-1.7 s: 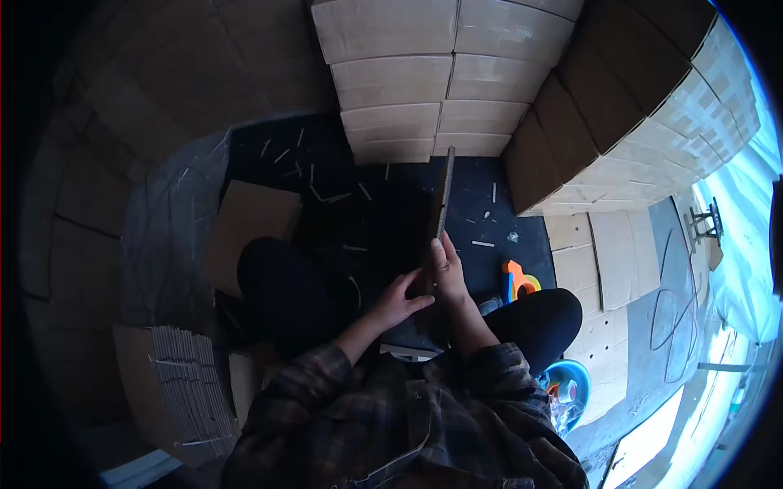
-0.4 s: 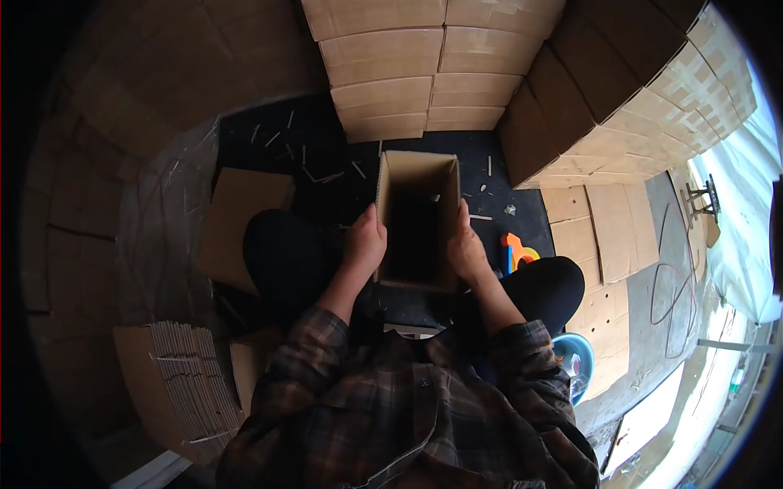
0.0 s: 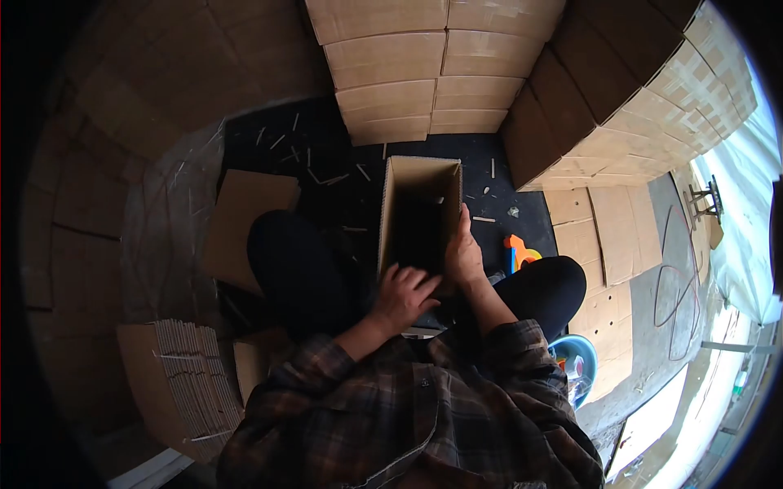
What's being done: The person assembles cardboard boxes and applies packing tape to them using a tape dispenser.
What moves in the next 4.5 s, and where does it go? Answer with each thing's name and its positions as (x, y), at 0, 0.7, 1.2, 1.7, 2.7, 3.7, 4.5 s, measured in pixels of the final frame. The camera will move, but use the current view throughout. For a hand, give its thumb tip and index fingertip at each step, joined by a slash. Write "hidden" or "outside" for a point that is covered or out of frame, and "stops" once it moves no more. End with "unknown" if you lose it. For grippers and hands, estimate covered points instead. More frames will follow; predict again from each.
orange and blue tape dispenser: (521, 254) (521, 254) (521, 254) (521, 254) (521, 254) (521, 254) (519, 218)
left hand: (433, 299)/(435, 278) (438, 257)/(428, 255) (435, 252)/(434, 208) (433, 238)/(448, 204) (425, 228)/(414, 195) (433, 249)/(431, 214) (429, 266)/(432, 215)
right hand: (453, 240)/(468, 205) (447, 184)/(436, 160) (429, 204)/(425, 185) (453, 179)/(453, 164) (427, 188)/(428, 170) (467, 192)/(473, 177) (519, 221)/(529, 228)

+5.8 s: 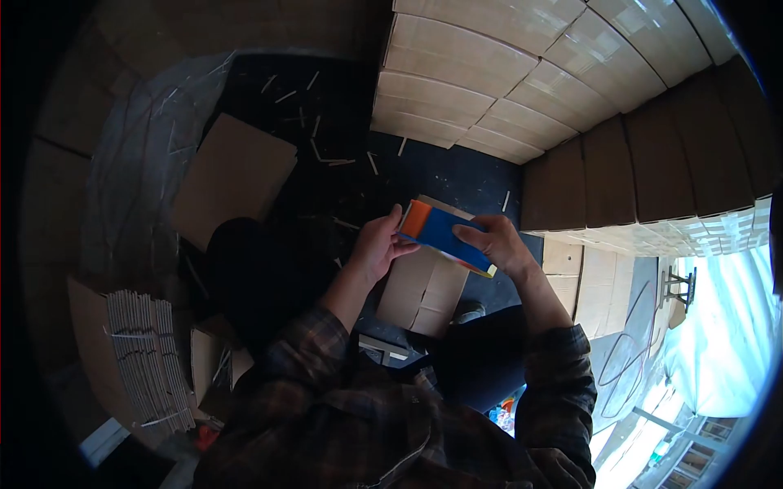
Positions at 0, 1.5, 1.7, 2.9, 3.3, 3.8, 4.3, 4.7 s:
orange and blue tape dispenser: (445, 236) (451, 234) (454, 235) (482, 247) (545, 267) (526, 271) (503, 267) (543, 280)
left hand: (394, 202)/(416, 219) (394, 232)/(383, 231) (398, 223)/(408, 218) (438, 314)/(461, 290) (436, 314)/(460, 291) (438, 314)/(462, 291) (440, 315)/(461, 291) (456, 304)/(469, 274)
right hand: (455, 227)/(462, 233) (451, 226)/(470, 240) (451, 225)/(471, 240) (457, 239)/(473, 242) (533, 267)/(535, 268) (517, 270)/(524, 268) (480, 257)/(490, 251) (537, 267)/(542, 270)

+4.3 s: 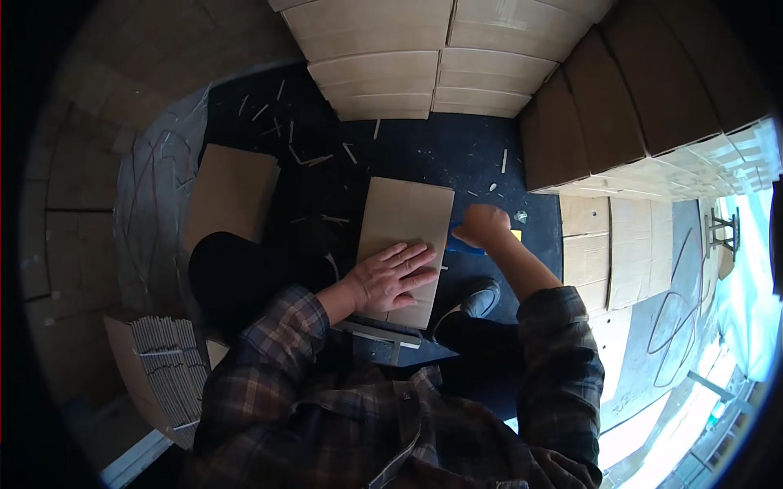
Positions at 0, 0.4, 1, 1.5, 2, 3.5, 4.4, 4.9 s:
orange and blue tape dispenser: (477, 241) (505, 243) (434, 299) (415, 308) (401, 303) (409, 304) (479, 302) (467, 298)
left hand: (414, 303)/(434, 274) (421, 291)/(430, 255) (381, 257)/(406, 260) (328, 257)/(336, 261) (332, 257)/(338, 260) (394, 312)/(365, 249) (395, 309)/(370, 248) (396, 307)/(359, 245)
right hand: (460, 231)/(476, 222) (509, 237)/(527, 237) (445, 308)/(457, 287) (413, 310)/(439, 298) (392, 303)/(424, 297) (396, 301)/(432, 293) (474, 300)/(493, 296) (463, 287)/(473, 281)

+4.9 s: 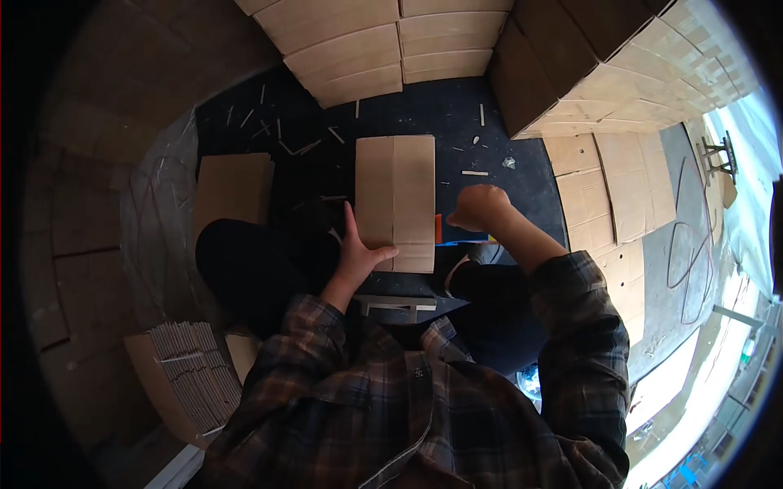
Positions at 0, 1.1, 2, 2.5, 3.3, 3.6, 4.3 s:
brown cardboard box: (395, 203) (397, 201) (401, 181) (400, 192) (383, 190) stops
orange and blue tape dispenser: (465, 230) (466, 160) (498, 175) (495, 183) (398, 196) (382, 195) (374, 188)
left hand: (399, 250)/(354, 199) (384, 236)/(380, 223) (341, 182)/(339, 174) (332, 191)/(329, 180) (360, 189)/(374, 189) (326, 189)/(327, 192) (300, 190)/(302, 195)
right hand: (458, 217)/(468, 213) (441, 153)/(460, 156) (470, 179)/(490, 176) (494, 176)/(513, 178) (397, 187)/(422, 181) (381, 187)/(406, 186) (362, 182)/(395, 178)

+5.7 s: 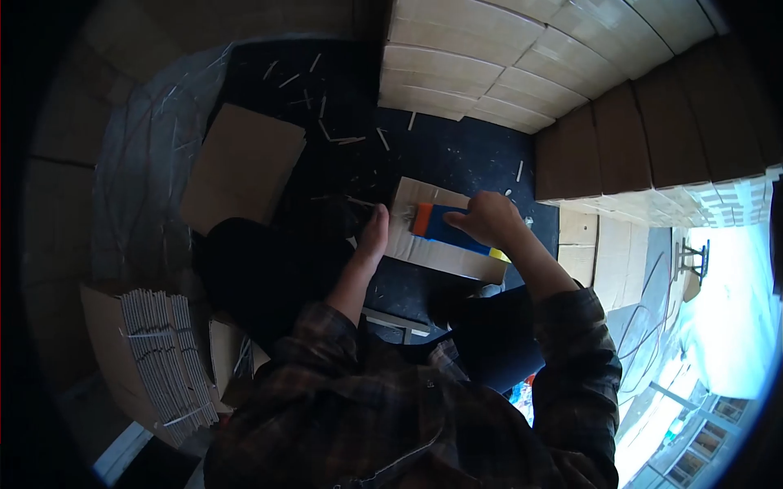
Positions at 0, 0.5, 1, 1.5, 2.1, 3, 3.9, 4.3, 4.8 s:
brown cardboard box: (448, 230) (463, 232) (475, 235) (485, 234) (481, 232) (474, 228) (459, 235) (461, 249) (694, 61)
orange and blue tape dispenser: (455, 229) (492, 240) (541, 259) (545, 260) (533, 255) (529, 268) stops
left hand: (384, 203)/(386, 213) (429, 258)/(417, 198) (431, 256)/(422, 199) (508, 287)/(507, 233) unknown
right hand: (446, 219)/(474, 225) (488, 237)/(504, 237) (546, 258)/(554, 249) (552, 258)/(555, 254) (537, 254)/(544, 254) (500, 235)/(495, 239) (518, 223)/(509, 217) (501, 260)/(511, 255) (653, 329)/(729, 277)

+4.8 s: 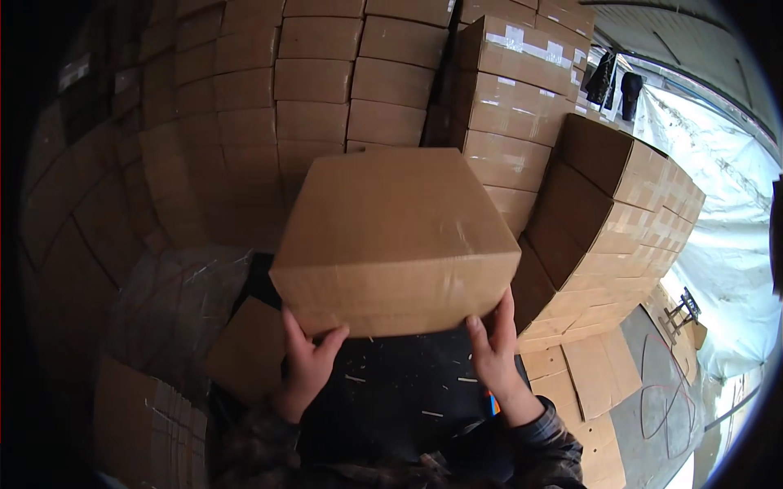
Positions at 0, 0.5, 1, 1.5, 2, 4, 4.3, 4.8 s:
brown cardboard box: (395, 244) (410, 139) (412, 146) (413, 143) (413, 143) hidden hidden hidden
flattened cardboard box: (245, 352) (245, 352) (245, 352) (245, 352) (245, 352) (254, 330) (271, 314) (450, 370)
left hand: (343, 332)/(295, 292) (376, 173)/(349, 143) (376, 181)/(356, 161) (376, 178)/(357, 164) (362, 229)/(352, 219) (239, 341)/(238, 335) (278, 351)/(274, 340) (410, 433)/(420, 405)
right hand: (467, 318)/(500, 279) (463, 167)/(473, 139) (449, 197)/(467, 168) (442, 188)/(465, 163) (441, 257)/(448, 242) (478, 370)/(478, 369) (453, 366)/(448, 361) (485, 324)/(472, 320)

